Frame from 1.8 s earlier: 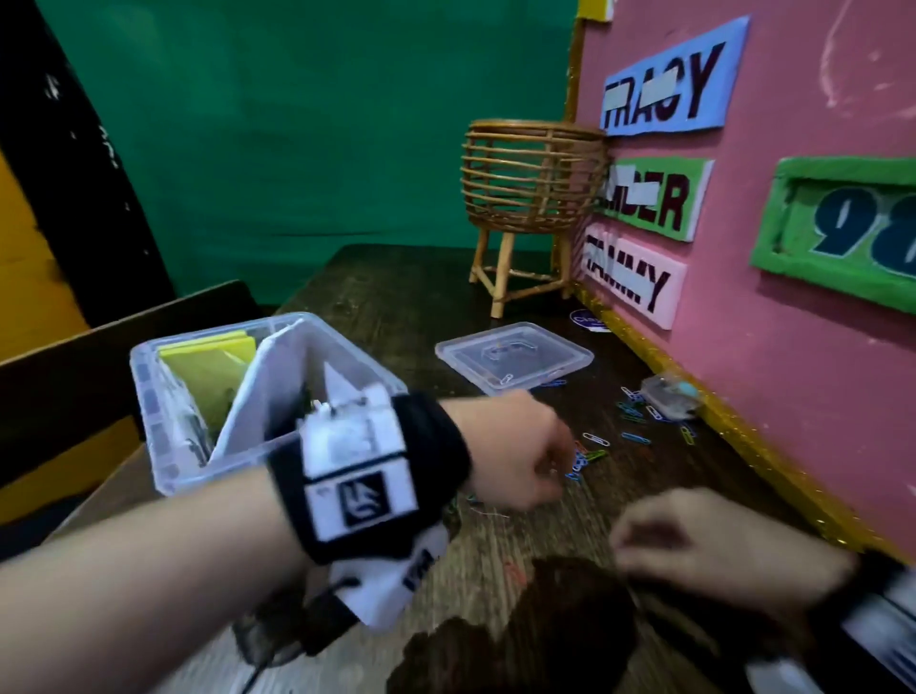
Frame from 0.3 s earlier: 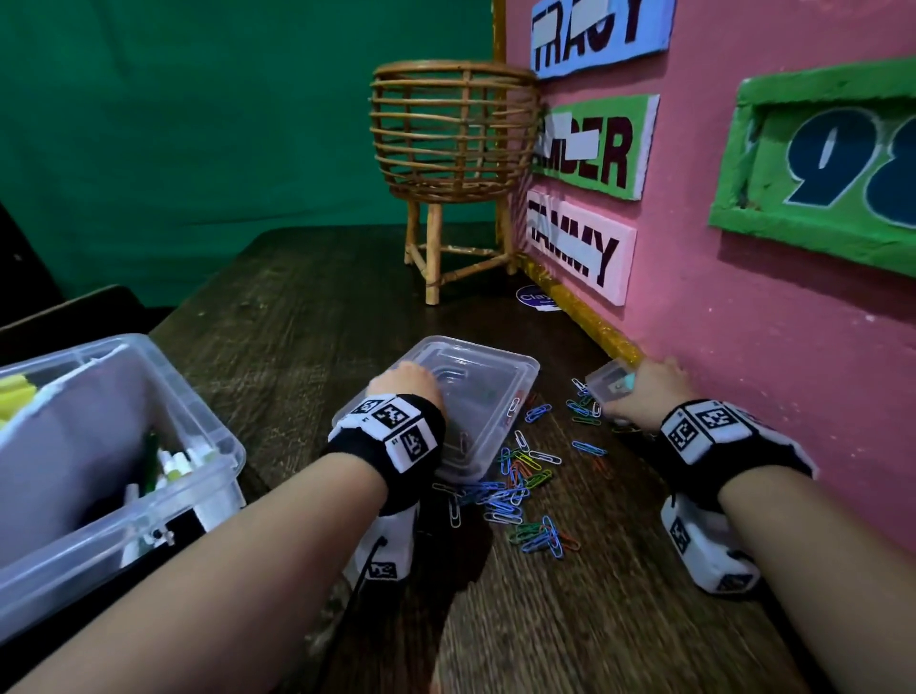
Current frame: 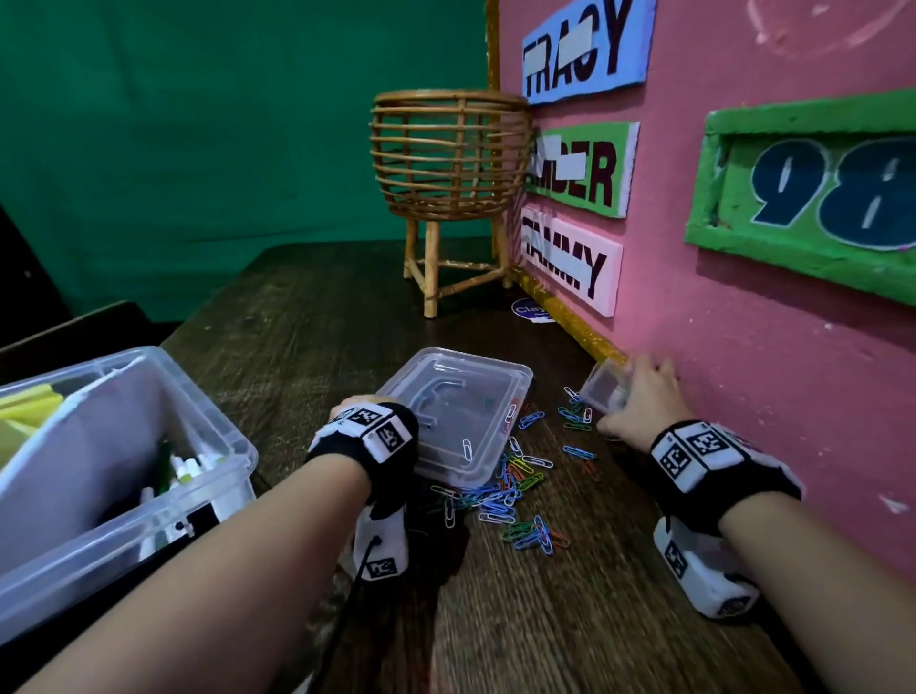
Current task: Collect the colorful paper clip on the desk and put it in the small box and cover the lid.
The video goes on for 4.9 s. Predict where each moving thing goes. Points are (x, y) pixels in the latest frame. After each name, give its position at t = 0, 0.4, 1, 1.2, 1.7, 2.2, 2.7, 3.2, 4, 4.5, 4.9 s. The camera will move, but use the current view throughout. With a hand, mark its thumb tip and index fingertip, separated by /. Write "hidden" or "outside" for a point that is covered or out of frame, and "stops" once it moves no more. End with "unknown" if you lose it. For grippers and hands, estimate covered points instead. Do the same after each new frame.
clear storage box lid with black handle: (449, 411) (450, 407) (498, 331) (472, 316) (446, 328) (395, 359) stops
small clear hinged box: (607, 386) (626, 437) (624, 452) (622, 450) (619, 447) (609, 444) (553, 440) (453, 399) (458, 363) (474, 354) (475, 355)
left hand: (407, 432)/(389, 425) (402, 400)/(382, 396) (463, 286)/(452, 257) (428, 256)/(431, 230) (401, 346)/(399, 340) (427, 403)/(417, 406) (539, 415)/(525, 382) (427, 383)/(429, 387) (441, 363)/(440, 333) (463, 354)/(458, 328) (457, 333)/(458, 325)
right hand: (597, 431)/(625, 373) (618, 487)/(645, 427) (642, 489)/(643, 434) (635, 499)/(638, 434) (644, 471)/(631, 467) (615, 474)/(606, 464) (555, 484)/(533, 449) (574, 466)/(626, 424) (557, 448)/(555, 428) (606, 401)/(608, 402) (603, 387)/(579, 382)

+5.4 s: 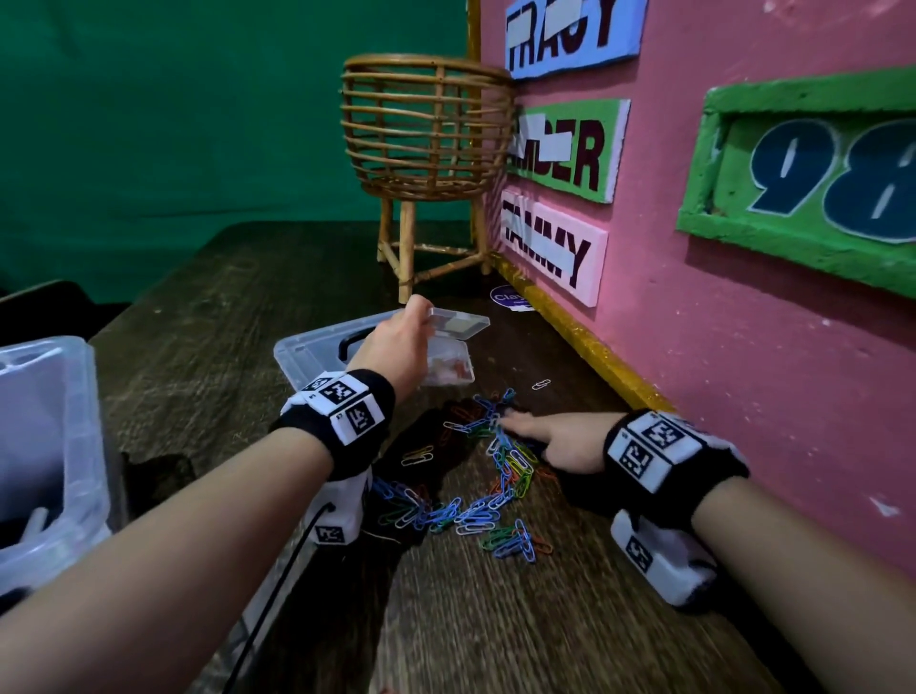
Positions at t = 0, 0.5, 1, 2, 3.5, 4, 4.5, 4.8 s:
small clear hinged box: (452, 348) (452, 344) (452, 356) (560, 411) (598, 402) (603, 390) (599, 392) (588, 399)
bunch of colorful paper clips: (490, 486) (484, 497) (473, 492) (491, 489) (488, 480) (494, 491) (506, 522) (493, 501)
left hand: (427, 325)/(430, 313) (423, 326)/(428, 313) (423, 341)/(425, 323) (443, 592)/(467, 559) (499, 425)/(460, 399) (536, 442)/(532, 417) (573, 516)/(587, 505) (521, 539)/(529, 434)
right hand: (550, 447)/(498, 416) (562, 391)/(541, 360) (499, 434)/(471, 421) (592, 418)/(580, 401) (631, 424)/(624, 386) (632, 408)/(635, 370) (618, 411)/(638, 370) (618, 417)/(616, 382)

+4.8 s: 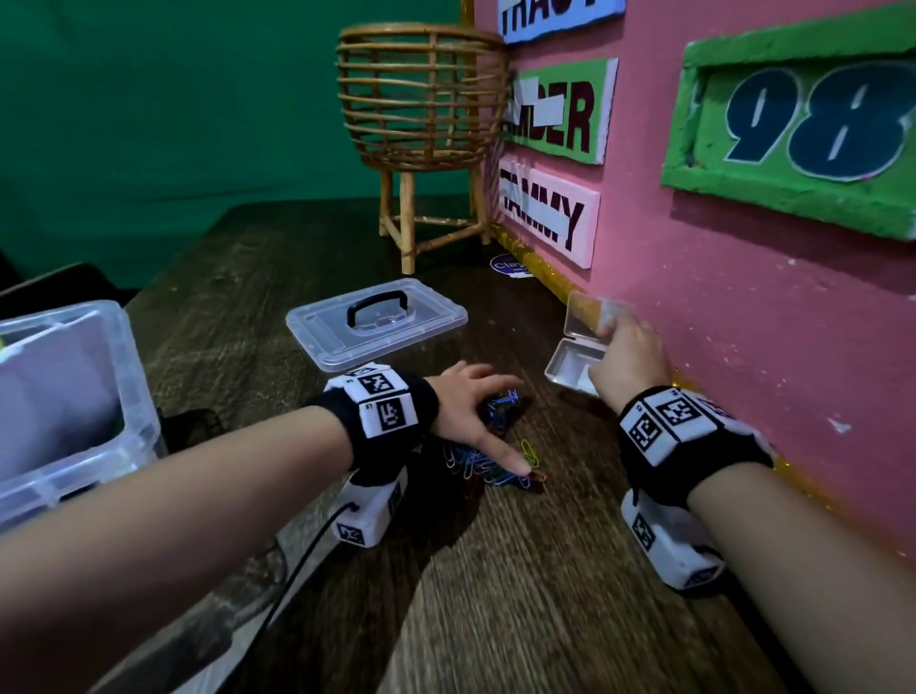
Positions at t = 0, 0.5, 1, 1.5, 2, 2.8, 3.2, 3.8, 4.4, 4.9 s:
small clear hinged box: (580, 349) (551, 369) (528, 398) (542, 370) (533, 388) (541, 364) (547, 364) (545, 365) (563, 348) (563, 349)
bunch of colorful paper clips: (494, 446) (498, 451) (526, 379) (541, 400) (531, 403) (536, 385) (541, 382) (540, 384) (557, 363) (555, 366)
left hand: (517, 469)/(525, 383) (487, 448)/(503, 427) (530, 366)/(547, 351) (548, 406)/(528, 382) (531, 365)/(531, 362) (470, 363)/(485, 355) (425, 413)/(429, 397) (396, 576)/(407, 548) (471, 406)/(466, 396) (515, 445)/(532, 432)
right hand: (607, 364)/(606, 333) (579, 381)/(564, 357) (549, 387)/(525, 356) (554, 381)/(542, 362) (550, 385)/(537, 368) (574, 368)/(555, 351) (580, 372)/(565, 349) (576, 373)/(561, 352) (598, 357)/(588, 333) (592, 358)/(586, 331)

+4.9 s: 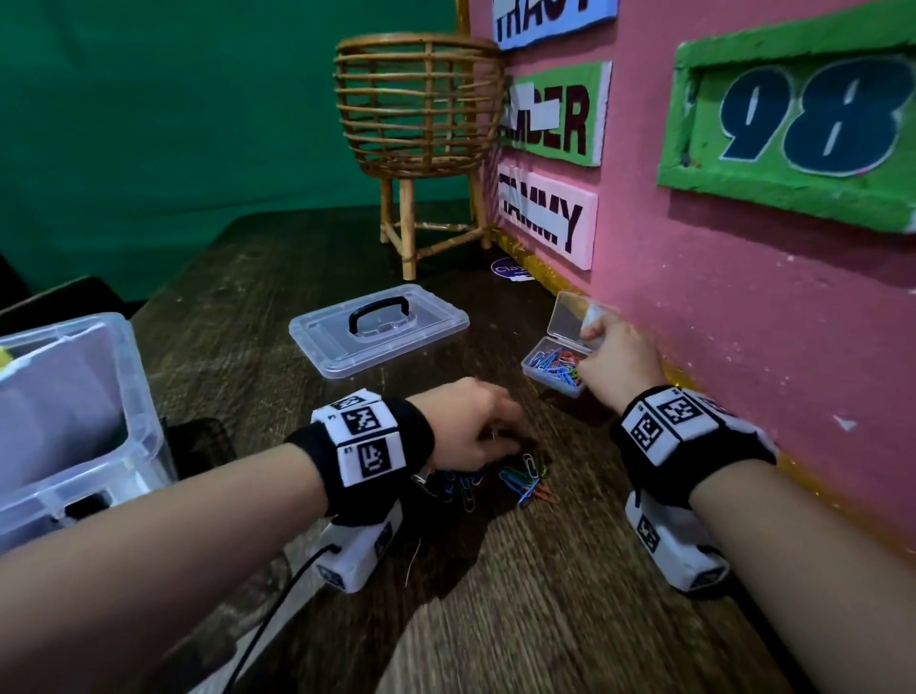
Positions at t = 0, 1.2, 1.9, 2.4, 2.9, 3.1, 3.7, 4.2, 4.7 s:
small clear hinged box: (564, 351) (534, 399) (522, 397) (523, 399) (531, 388) (529, 386) (527, 392) (523, 401) (519, 412)
bunch of colorful paper clips: (557, 368) (531, 418) (520, 416) (521, 417) (533, 408) (526, 407) (525, 411) (520, 422) (520, 426)
left hand: (517, 449)/(534, 435) (460, 441)/(466, 433) (497, 384)/(502, 375) (504, 394)/(515, 390) (515, 408)/(524, 400) (498, 503)/(517, 453) (447, 497)/(477, 449) (452, 444)/(467, 429) (516, 406)/(529, 386)
right hand: (593, 360)/(587, 333) (567, 396)/(543, 386) (550, 399)/(529, 382) (546, 397)/(525, 382) (553, 390)/(532, 372) (554, 384)/(534, 368) (563, 387)/(536, 372) (549, 403)/(531, 388) (541, 406)/(522, 386)

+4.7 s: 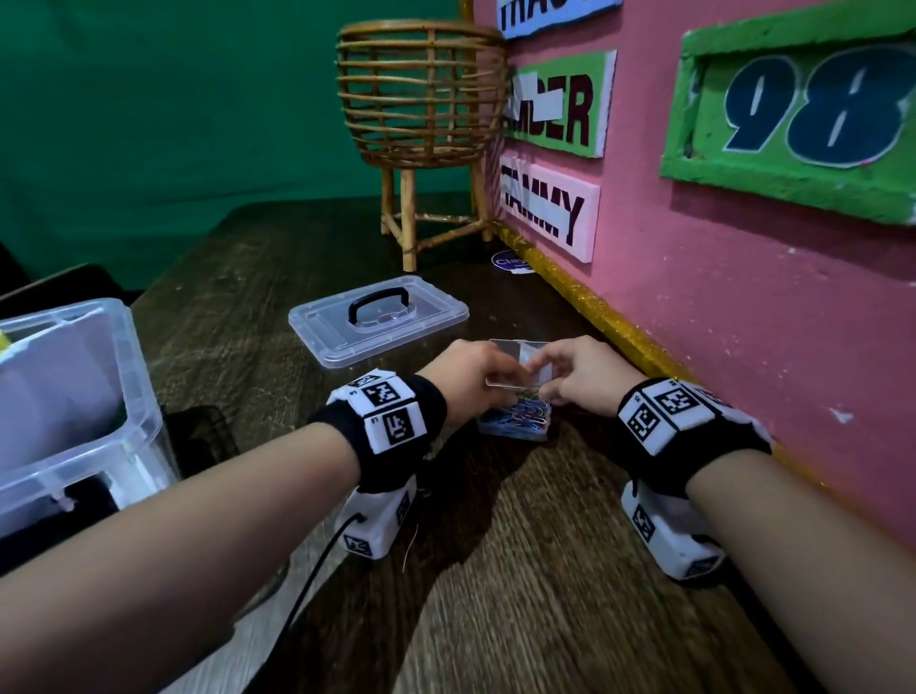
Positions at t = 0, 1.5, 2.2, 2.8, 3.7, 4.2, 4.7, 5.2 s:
left hand: (514, 396)/(528, 377) (435, 493)/(437, 429) (440, 437)/(445, 429) (474, 385)/(482, 370) (407, 483)/(420, 450) (413, 444)/(419, 437) (431, 467)/(435, 454) (461, 461)/(480, 439)
right hand: (540, 397)/(521, 377) (546, 392)/(524, 370) (541, 395)/(519, 370) (540, 396)/(524, 381) (526, 380)/(524, 383) (525, 379)/(525, 384) (524, 375)/(526, 383) (524, 369)/(520, 381)

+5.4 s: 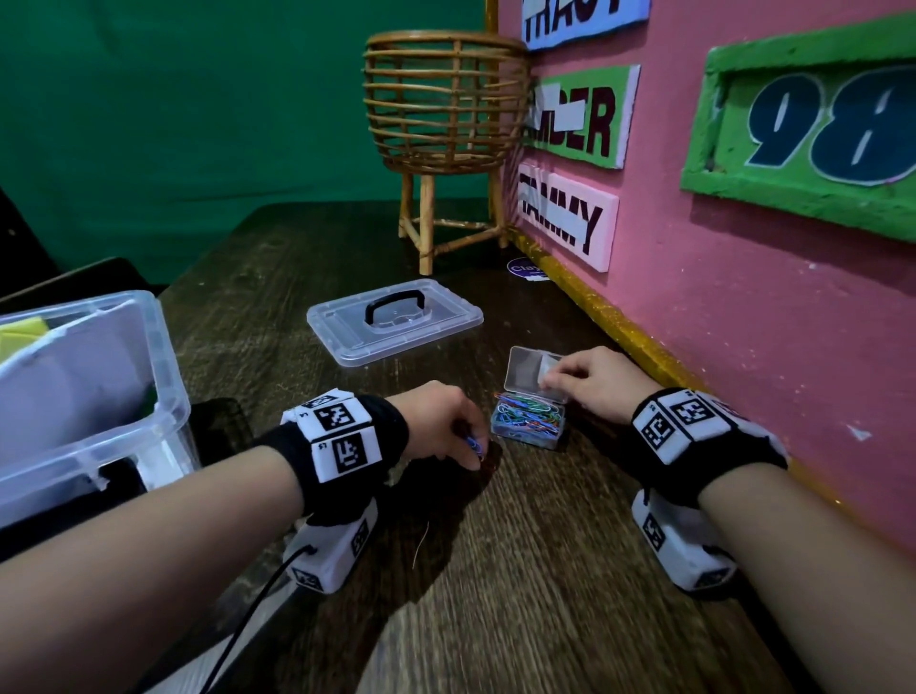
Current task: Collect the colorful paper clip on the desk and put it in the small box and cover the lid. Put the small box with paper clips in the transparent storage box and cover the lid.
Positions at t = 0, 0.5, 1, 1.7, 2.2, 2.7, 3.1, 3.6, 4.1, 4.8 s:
small clear hinged box: (530, 402) (530, 405) (525, 404) (522, 407) (530, 428) (525, 423) (530, 419) (531, 420) (532, 422) (522, 370)
bunch of colorful paper clips: (527, 418) (527, 422) (522, 420) (519, 423) (530, 433) (525, 425) (529, 423) (531, 425) (532, 427) (522, 376)
left hand: (479, 462)/(483, 450) (520, 403)/(521, 389) (495, 384)/(493, 388) (489, 379)/(496, 370) (515, 394)/(494, 392) (516, 399)/(496, 401) (529, 436)/(528, 384) (522, 439)/(541, 397) (530, 438)/(546, 404) (524, 364)/(505, 341)
right hand: (540, 375)/(537, 388) (532, 389)/(539, 396) (542, 400)/(537, 399) (532, 393)/(526, 388) (517, 424)/(526, 400) (511, 436)/(526, 407) (537, 448)/(518, 401) (545, 443)/(515, 395) (547, 450)/(515, 397) (520, 408)/(513, 347)

